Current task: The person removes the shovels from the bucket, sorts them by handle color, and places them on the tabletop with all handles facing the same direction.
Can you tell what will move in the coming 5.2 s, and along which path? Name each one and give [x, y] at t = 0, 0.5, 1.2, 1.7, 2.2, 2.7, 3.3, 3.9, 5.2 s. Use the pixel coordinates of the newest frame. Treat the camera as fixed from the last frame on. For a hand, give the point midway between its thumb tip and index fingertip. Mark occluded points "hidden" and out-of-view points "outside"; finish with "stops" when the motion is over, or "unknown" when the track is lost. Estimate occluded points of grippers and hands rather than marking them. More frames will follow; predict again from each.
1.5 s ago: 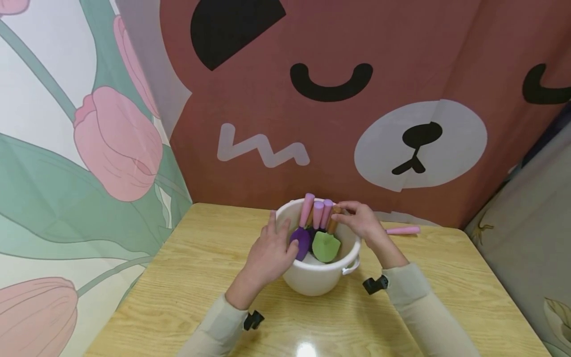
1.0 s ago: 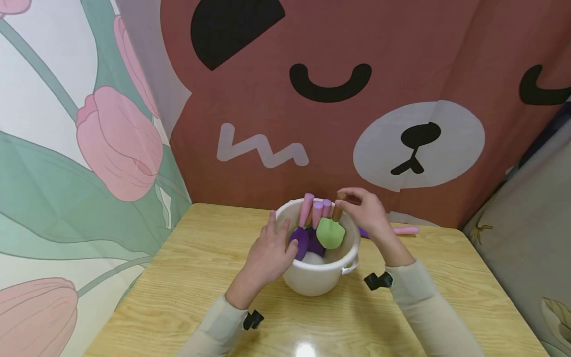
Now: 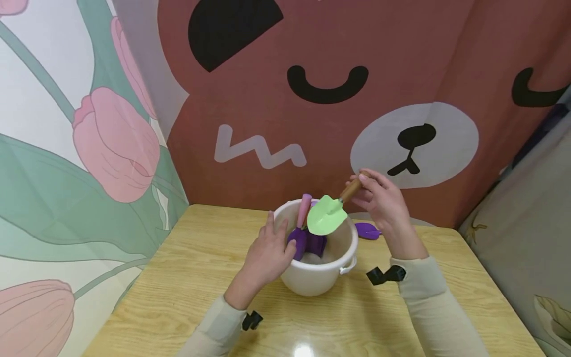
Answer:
green shovel with wooden handle: [335, 208] [337, 204] [354, 201] [371, 200] [385, 204] [393, 212] [395, 226] [394, 239] [388, 257]
right hand: [362, 172] [377, 178] [396, 178] [417, 183] [431, 190] [438, 201] [440, 217] [436, 231] [425, 246]

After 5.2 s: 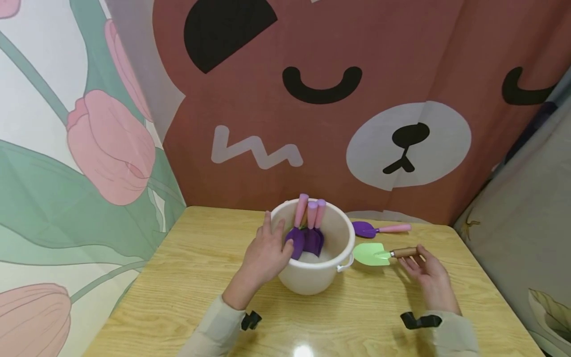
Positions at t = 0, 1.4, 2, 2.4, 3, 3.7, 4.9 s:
green shovel with wooden handle: [385, 255] [380, 261] [379, 263] [379, 263] [372, 257] stops
right hand: [421, 244] [416, 249] [415, 251] [415, 254] [432, 252] [431, 230] [378, 202]

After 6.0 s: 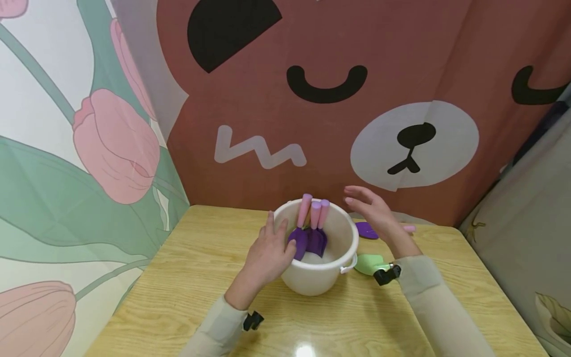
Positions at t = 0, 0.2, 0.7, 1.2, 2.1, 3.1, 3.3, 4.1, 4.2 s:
purple shovel with pink handle: [321, 225] [321, 225] [321, 225] [321, 225] [321, 226] [326, 218] [328, 213] [341, 196] [342, 194]
right hand: [348, 195] [344, 195] [335, 197] [327, 202] [325, 206] [328, 195] [331, 189] [349, 161] [350, 159]

